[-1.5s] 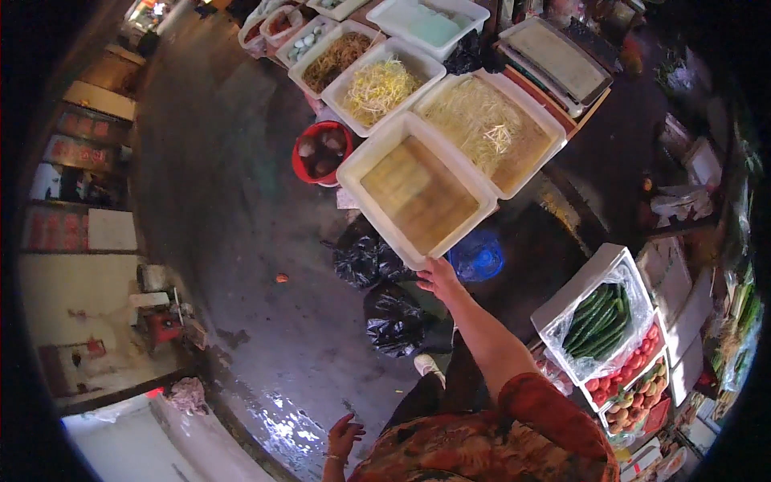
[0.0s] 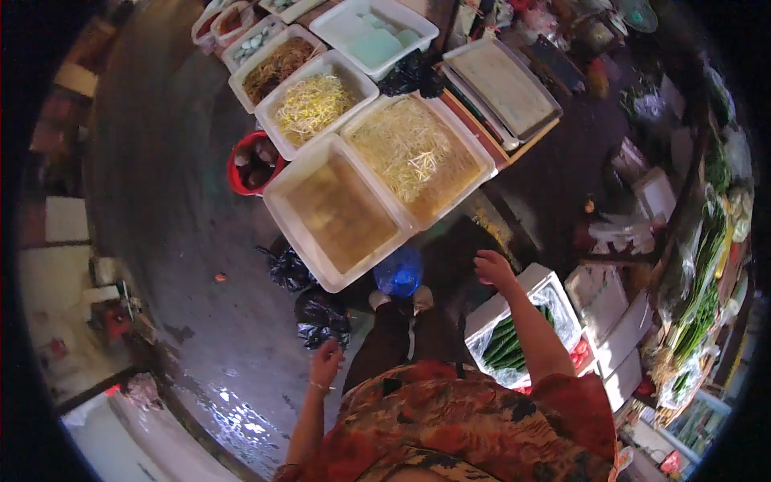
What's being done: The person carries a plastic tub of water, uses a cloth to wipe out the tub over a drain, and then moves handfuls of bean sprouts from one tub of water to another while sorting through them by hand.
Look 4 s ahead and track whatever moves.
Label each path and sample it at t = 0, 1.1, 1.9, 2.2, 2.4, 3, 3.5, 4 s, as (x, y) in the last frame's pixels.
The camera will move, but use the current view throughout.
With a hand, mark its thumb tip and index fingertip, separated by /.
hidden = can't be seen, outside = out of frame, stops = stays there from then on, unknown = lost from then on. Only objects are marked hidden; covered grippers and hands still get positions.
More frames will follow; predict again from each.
large handful of bean sprouts: hidden (400, 148) (405, 149) (421, 153) (432, 161) (424, 152) (477, 116) (487, 105)
left hand: (341, 350)/(338, 338) (422, 200)/(408, 177) (404, 162)/(385, 143) (423, 176)/(410, 150) (428, 186)/(401, 163) (439, 169)/(404, 152) (470, 146)/(457, 116) (476, 132)/(464, 103)
right hand: (479, 262)/(480, 254) (422, 165)/(410, 153) (420, 157)/(404, 133) (445, 169)/(432, 143) (448, 167)/(444, 137) (430, 154)/(434, 147) (478, 142)/(478, 123) (506, 133)/(504, 114)

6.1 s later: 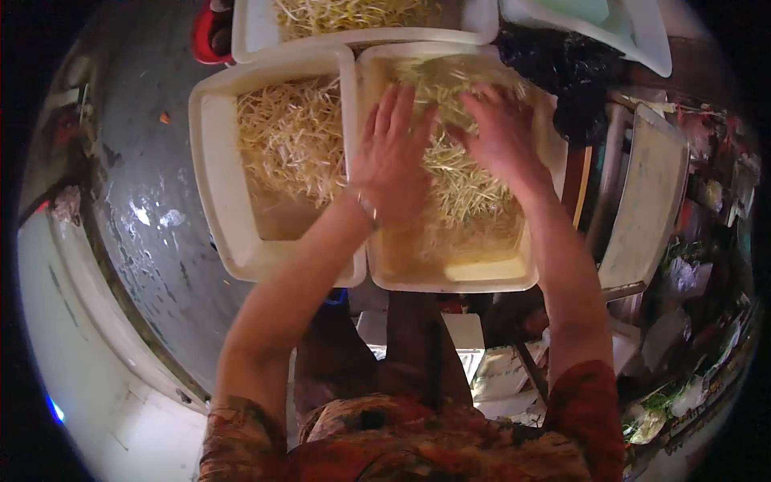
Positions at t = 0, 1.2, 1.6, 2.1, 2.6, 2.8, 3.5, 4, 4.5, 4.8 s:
large handful of bean sprouts: (458, 163) (439, 229) (448, 209) (559, 283) (576, 306) (568, 302) (259, 188) (264, 176) hidden hidden
left hand: (430, 165)/(432, 103) (431, 248)/(425, 184) (447, 235)/(426, 174) (519, 340)/(562, 300) (522, 368)/(576, 371) (506, 355)/(559, 357) (268, 222)/(233, 169) (337, 182)/(333, 148) (466, 123)/(454, 82) (445, 169)/(440, 153)
right hand: (451, 129)/(459, 96) (446, 214)/(451, 204) (456, 207)/(458, 181) (509, 284)/(541, 234) (524, 298)/(563, 252) (517, 297)/(560, 250) (280, 240)/(278, 181) (495, 118)/(507, 94) (465, 98)/(469, 92) (450, 155)/(449, 148)

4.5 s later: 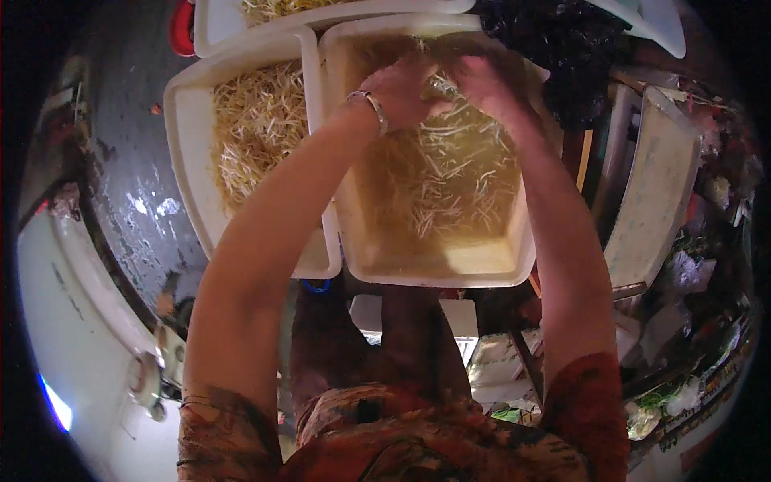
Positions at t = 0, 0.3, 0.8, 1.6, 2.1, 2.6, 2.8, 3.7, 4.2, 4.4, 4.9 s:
small handful of bean sprouts: hidden (435, 159) (420, 220) (413, 224) (266, 221) (249, 198) hidden hidden hidden hidden hidden
pinch of bean sprouts: hidden hidden hidden hidden hidden hidden hidden (473, 172) (400, 160) (234, 206) hidden
left hand: (449, 104)/(435, 60) (427, 153)/(423, 136) (411, 215)/(415, 190) (442, 298)/(448, 242) (351, 294)/(351, 272) (354, 196)/(348, 158) (337, 192)/(336, 173) (359, 248)/(343, 208) (360, 247)/(349, 208) (373, 251)/(357, 210) (365, 247)/(358, 210)
right hand: (451, 77)/(456, 70) (433, 138)/(434, 130) (418, 197)/(414, 194) (440, 201)/(392, 193) (254, 275)/(251, 218) (473, 141)/(502, 118) (423, 173)/(449, 149) (499, 144)/(495, 141) (409, 120)/(394, 107) (246, 214)/(249, 173) (482, 101)/(527, 82)

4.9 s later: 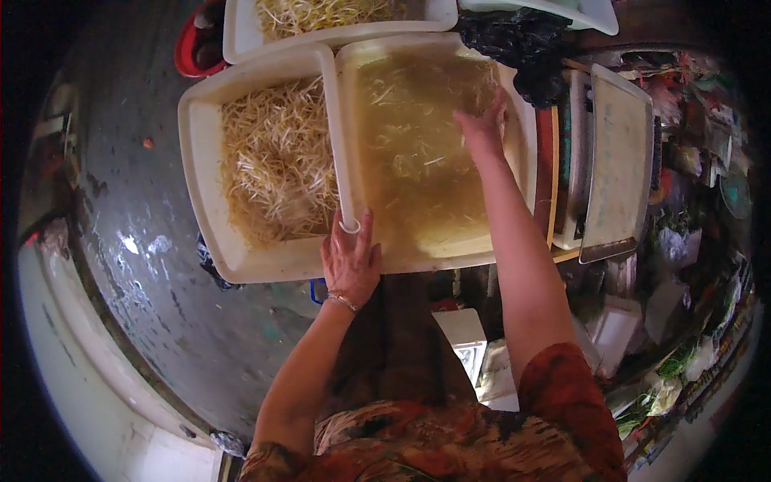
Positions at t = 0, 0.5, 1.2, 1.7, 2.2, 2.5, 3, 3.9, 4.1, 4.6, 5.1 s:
pinch of bean sprouts: hidden (432, 110) (397, 183) (363, 207) hidden hidden hidden hidden hidden hidden hidden
left hand: (376, 247)/(368, 209) (377, 248)/(371, 209) (378, 248)/(368, 208) (373, 242)/(333, 206) (374, 237)/(334, 198) (371, 236)/(331, 199) (373, 237)/(332, 200) (373, 240)/(332, 202) (374, 238)/(333, 201) (372, 238)/(331, 201) (374, 245)/(348, 211)
right hand: (464, 108)/(499, 87) (426, 92)/(416, 79) (385, 175)/(388, 172) (362, 176)/(351, 170) (388, 134)/(397, 119) (406, 186)/(412, 182) (387, 240)/(385, 238) (414, 89)/(424, 66) (406, 76)/(414, 64) (369, 84)/(361, 90) (279, 177)/(279, 157)

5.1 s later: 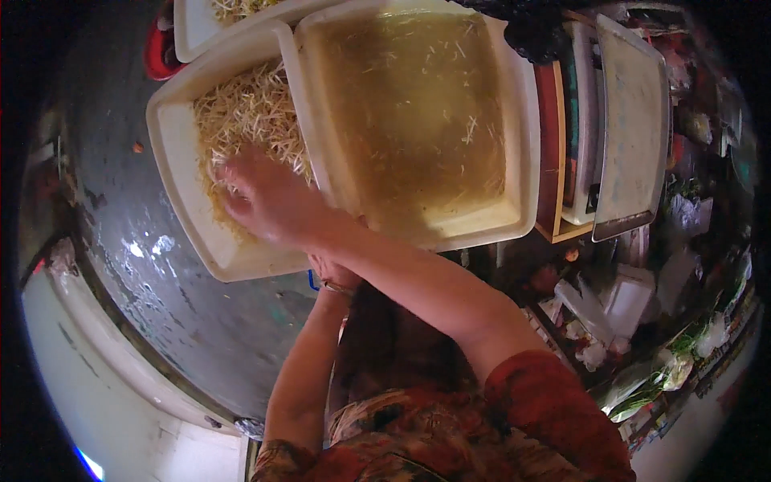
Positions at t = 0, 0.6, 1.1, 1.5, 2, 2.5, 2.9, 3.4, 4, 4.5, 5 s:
white plastic tub of murky water: (422, 125) (422, 125) (422, 125) (422, 125) (422, 125) (420, 118) (426, 129) (432, 144) (436, 149) (430, 153) (432, 154)
left hand: (359, 230)/(323, 199) (356, 225)/(306, 192) (354, 221)/(311, 190) (345, 221)/(315, 188) (343, 223)/(311, 191) (346, 217)/(313, 185) (346, 217)/(308, 187) (352, 218)/(307, 187) (356, 218)/(308, 188) (365, 275)/(347, 258) (360, 252)/(356, 236)
right hand: (235, 179)/(233, 158) (443, 192)/(455, 183) (377, 227)/(377, 218) (379, 179)/(382, 138) (457, 226)/(457, 215) (464, 220)/(453, 213) (464, 230)/(454, 222) (467, 253)/(457, 238) (464, 257)/(455, 243) (464, 257)/(456, 242) (514, 236)/(518, 216)

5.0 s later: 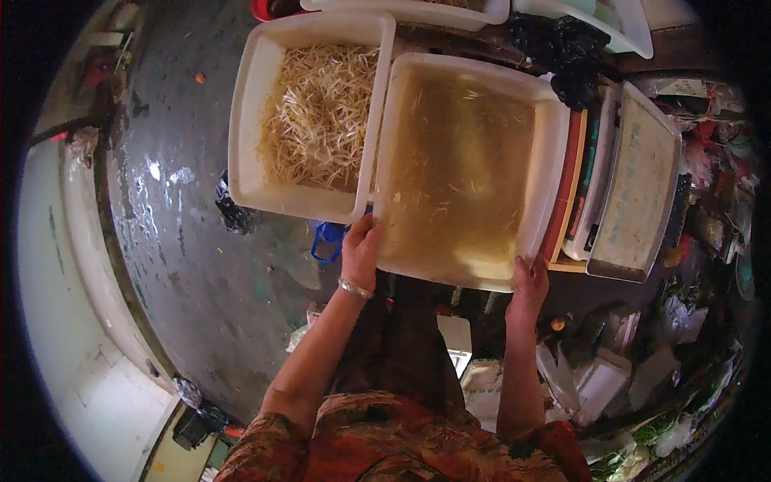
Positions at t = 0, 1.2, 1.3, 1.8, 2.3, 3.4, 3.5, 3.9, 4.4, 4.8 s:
white plastic tub of murky water: (470, 171) (466, 203) (469, 207) (396, 240) (176, 263) (85, 253) (81, 245) (64, 219) (59, 183) (62, 165)
left hand: (381, 226)/(381, 214) (398, 245)/(392, 235) (397, 250)/(392, 240) (339, 325)/(330, 314) (184, 338)/(182, 329) (102, 289)/(102, 288) (96, 279)/(96, 278) (76, 248)/(76, 247) (66, 210)/(66, 209) (66, 190)/(67, 189)
right hand: (520, 261)/(528, 247) (546, 288)/(554, 269) (549, 293)/(557, 274) (559, 329)/(586, 292) (276, 309)/(271, 272) (86, 224)/(86, 220) (82, 215)/(82, 212) (68, 195)/(68, 193) (62, 162)/(63, 161) (67, 147)/(68, 145)

